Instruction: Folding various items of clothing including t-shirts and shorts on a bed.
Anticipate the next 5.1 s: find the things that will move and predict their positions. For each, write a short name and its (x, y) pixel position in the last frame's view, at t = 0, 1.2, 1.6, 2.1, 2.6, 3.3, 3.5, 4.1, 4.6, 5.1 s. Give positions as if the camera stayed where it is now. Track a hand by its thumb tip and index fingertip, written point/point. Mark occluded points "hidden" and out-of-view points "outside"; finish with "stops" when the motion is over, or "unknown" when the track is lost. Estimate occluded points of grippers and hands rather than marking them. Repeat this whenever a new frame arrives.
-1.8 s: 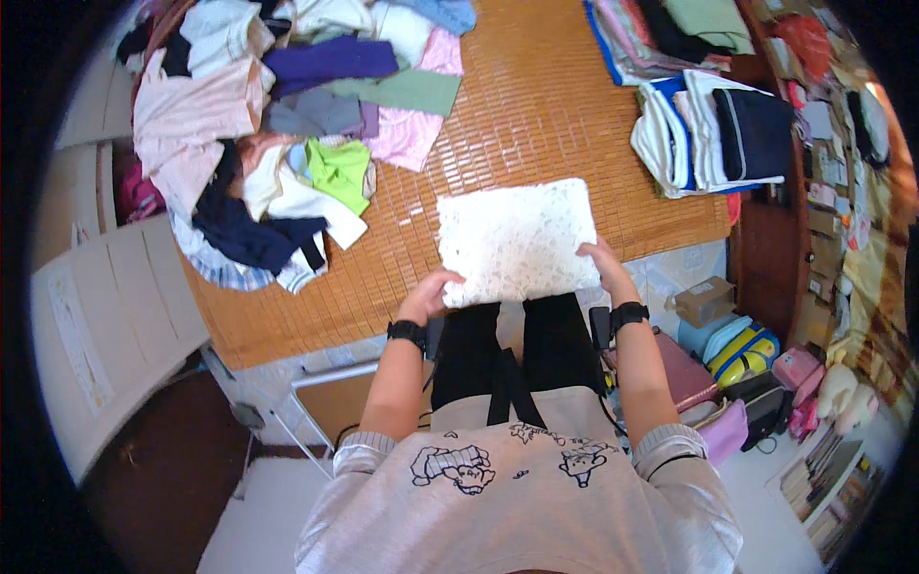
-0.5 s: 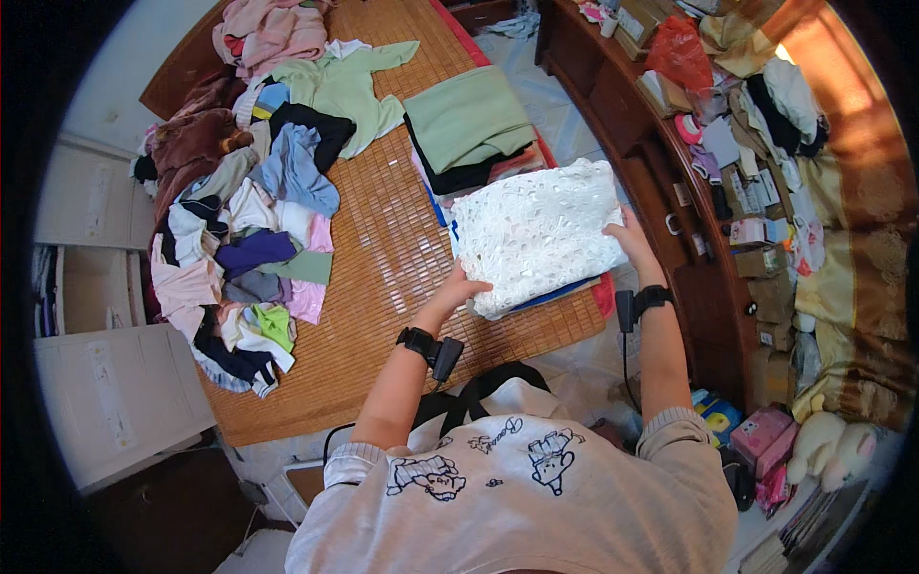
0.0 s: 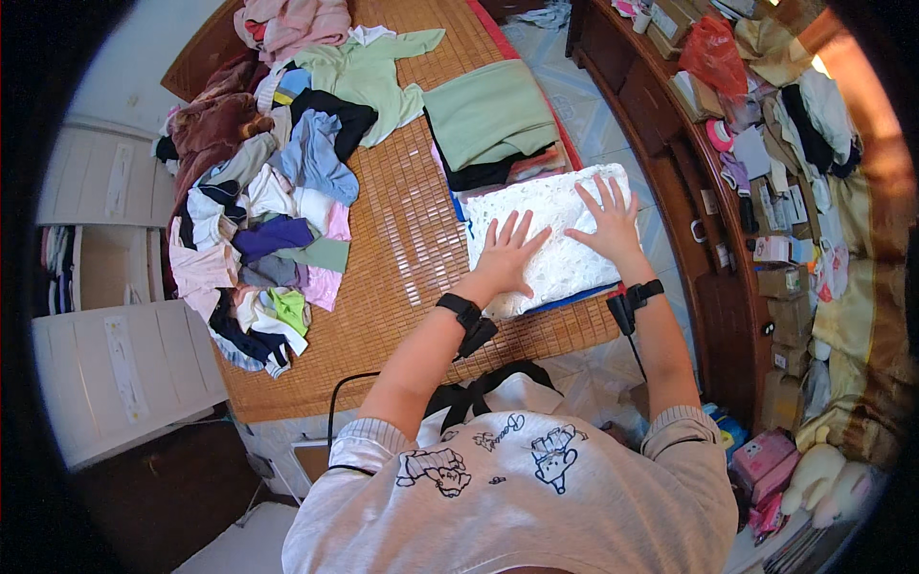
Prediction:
white lace garment: (553, 238) (529, 245) stops
white sweatpants: (210, 218) (210, 218) (210, 218) (210, 218) (210, 218) (214, 216) (213, 219) (211, 238) (194, 279) (154, 315)
left hand: (528, 297)/(550, 230) (469, 298)/(440, 241) (391, 394)/(372, 387) (358, 376)/(371, 374) (279, 294)/(276, 285) (240, 238)/(228, 243) (237, 244)/(229, 248) (232, 281)/(232, 281) (228, 320)/(227, 315) (123, 308)/(125, 300)

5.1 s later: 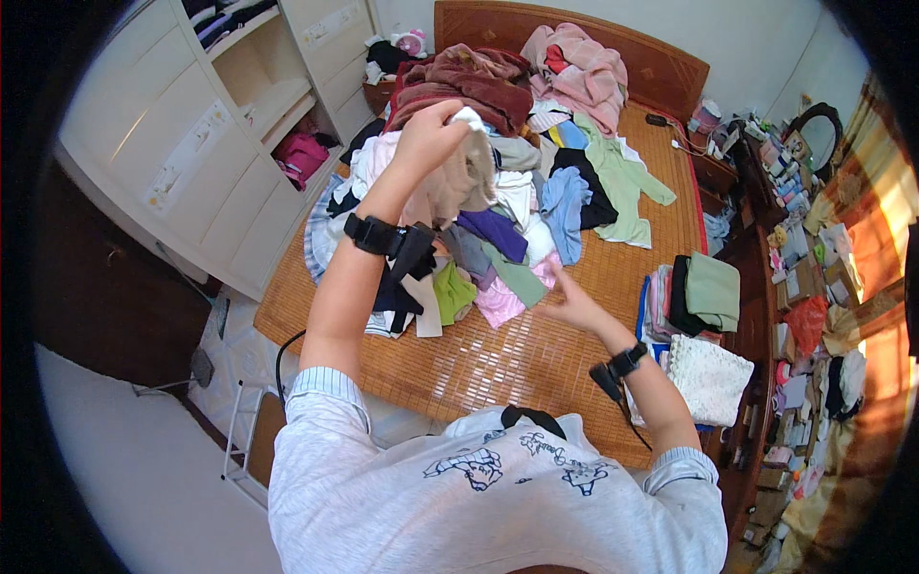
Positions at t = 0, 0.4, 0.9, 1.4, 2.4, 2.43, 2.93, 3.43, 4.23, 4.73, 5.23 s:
white sweatpants: (459, 175) (532, 205) (588, 236) (614, 182) (613, 276) (612, 277) (603, 304) (595, 321) (576, 361) (642, 349) (699, 336)
left hand: (464, 125)/(462, 122) (537, 121)/(543, 122) (565, 116)/(551, 84) (520, 83)/(532, 63) (541, 200)/(553, 179) (541, 201)/(553, 180) (595, 273)/(594, 225) (583, 295)/(584, 259) (577, 291)/(594, 276) (670, 255)/(678, 228) (845, 262)/(834, 193)
right hand: (538, 309)/(552, 260) (552, 233)/(559, 185) (647, 161)/(655, 124) (722, 85)/(712, 53) (727, 183)/(713, 171) (726, 189)/(712, 176) (641, 218)/(628, 201) (644, 249)/(637, 236) (577, 371)/(594, 349) (668, 329)/(703, 291) (863, 235)/(856, 197)

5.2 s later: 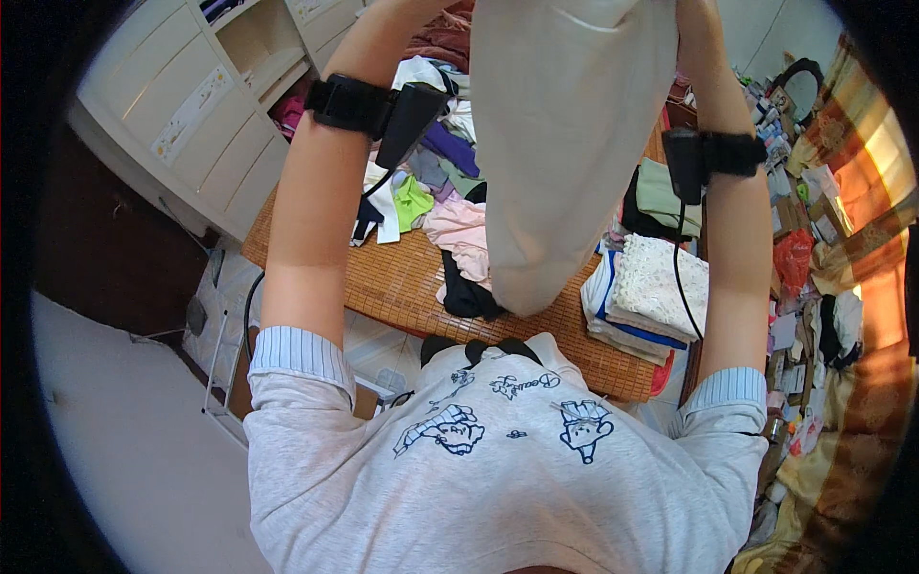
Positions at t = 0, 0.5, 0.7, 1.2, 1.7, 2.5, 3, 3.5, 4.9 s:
white sweatpants: (567, 136) (580, 142) (565, 147) (595, 84) (542, 226) (537, 262) (535, 280) (541, 242) (560, 208)
left hand: outside outside outside outside (492, 268)/(495, 269) (510, 211)/(506, 188) (482, 317)/(476, 311) (496, 228)/(497, 238) (500, 266)/(507, 249)
right hand: outside outside (647, 0)/(634, 4) outside (534, 295)/(538, 278) (557, 270)/(584, 254) (538, 352)/(549, 358) (586, 278)/(583, 278) (570, 237)/(579, 214)

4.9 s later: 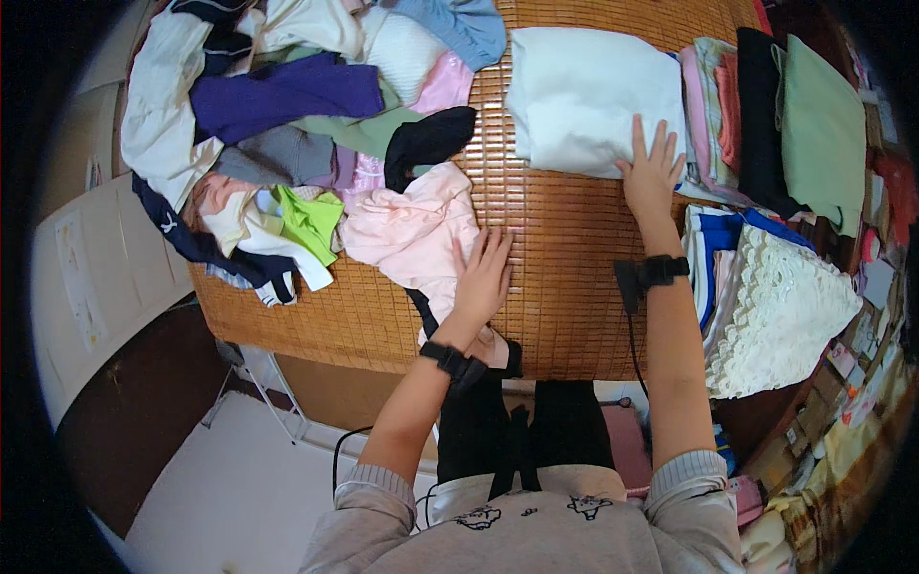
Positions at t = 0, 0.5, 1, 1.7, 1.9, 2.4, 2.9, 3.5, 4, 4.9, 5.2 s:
white sweatpants: (595, 103) (617, 107) stops
pale pink pants: (414, 232) (397, 258) (366, 290) (342, 337) (316, 346) outside (426, 526) (402, 512) (508, 473) (561, 546) (559, 572)
left hand: (506, 268)/(509, 234) (398, 320)/(376, 286) (363, 275)/(335, 240) (362, 315)/(363, 297) (297, 355)/(293, 328) unknown
right hand: (624, 159)/(638, 118) (470, 336)/(465, 305) (500, 350)/(488, 340) (465, 362)/(458, 359) (478, 352)/(459, 350) unknown

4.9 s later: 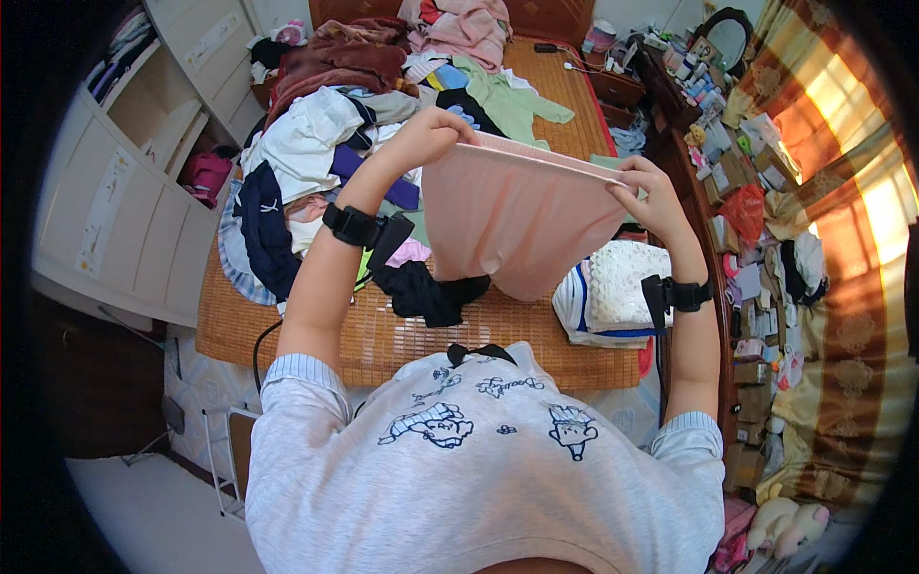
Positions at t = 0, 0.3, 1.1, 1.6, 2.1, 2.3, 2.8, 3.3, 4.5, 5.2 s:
pale pink pants: (517, 212) (519, 211) (537, 240) (511, 244) (493, 247) (496, 239) (507, 213) (532, 157) (546, 169) (489, 336)
left hand: (449, 142)/(471, 149) (466, 138)/(455, 147) (536, 218)/(546, 188) (504, 177)/(496, 171) (499, 175)/(507, 171) (503, 168)/(509, 166) (518, 139)/(511, 132) (540, 54)/(531, 41) (515, 131)/(518, 99) (481, 410)/(482, 400)
right hand: (610, 191)/(619, 185) (615, 184)/(620, 181) (570, 176)/(563, 148) (553, 212)/(560, 200) (502, 236)/(516, 214) (517, 234)/(527, 207) (524, 185)/(554, 168) (595, 96)/(591, 81) (603, 150)/(601, 127) (523, 416)/(518, 408)

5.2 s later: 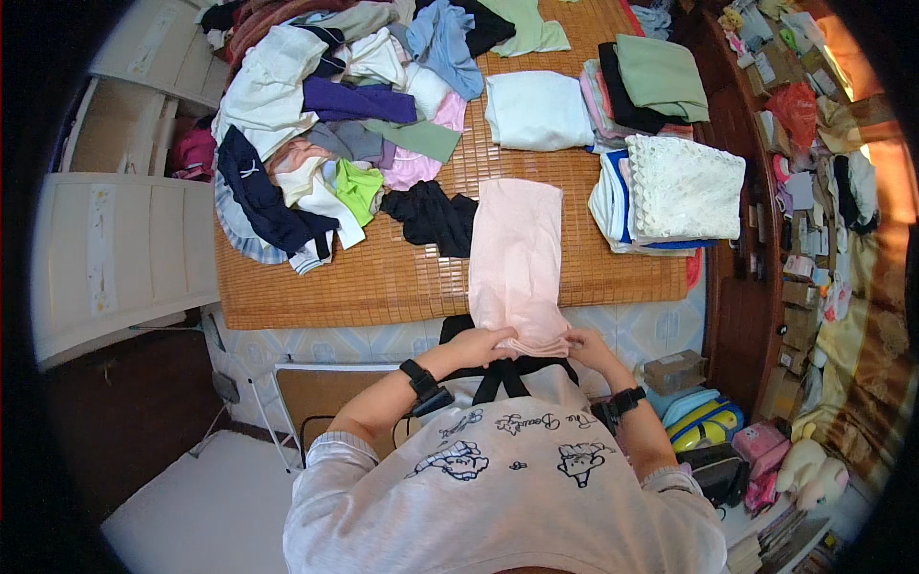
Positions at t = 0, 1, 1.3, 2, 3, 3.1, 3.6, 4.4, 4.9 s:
pale pink pants: (517, 263) (522, 258) (522, 259) (525, 221) (530, 106) stops
left hand: (514, 353)/(515, 339) (492, 300)/(473, 294) (491, 296)/(476, 286) (497, 229)/(476, 229) (507, 128)/(492, 115) (506, 146)/(490, 126) (503, 139)/(488, 125) (505, 143)/(500, 136) (425, 234)/(407, 210)
right hand: (562, 348)/(557, 339) (548, 302)/(563, 307) (558, 300)/(565, 302) (550, 239)/(570, 240) (573, 137)/(592, 125) (571, 153)/(594, 136) (572, 138)/(595, 139) (584, 132)/(590, 135) (485, 253)/(490, 241)

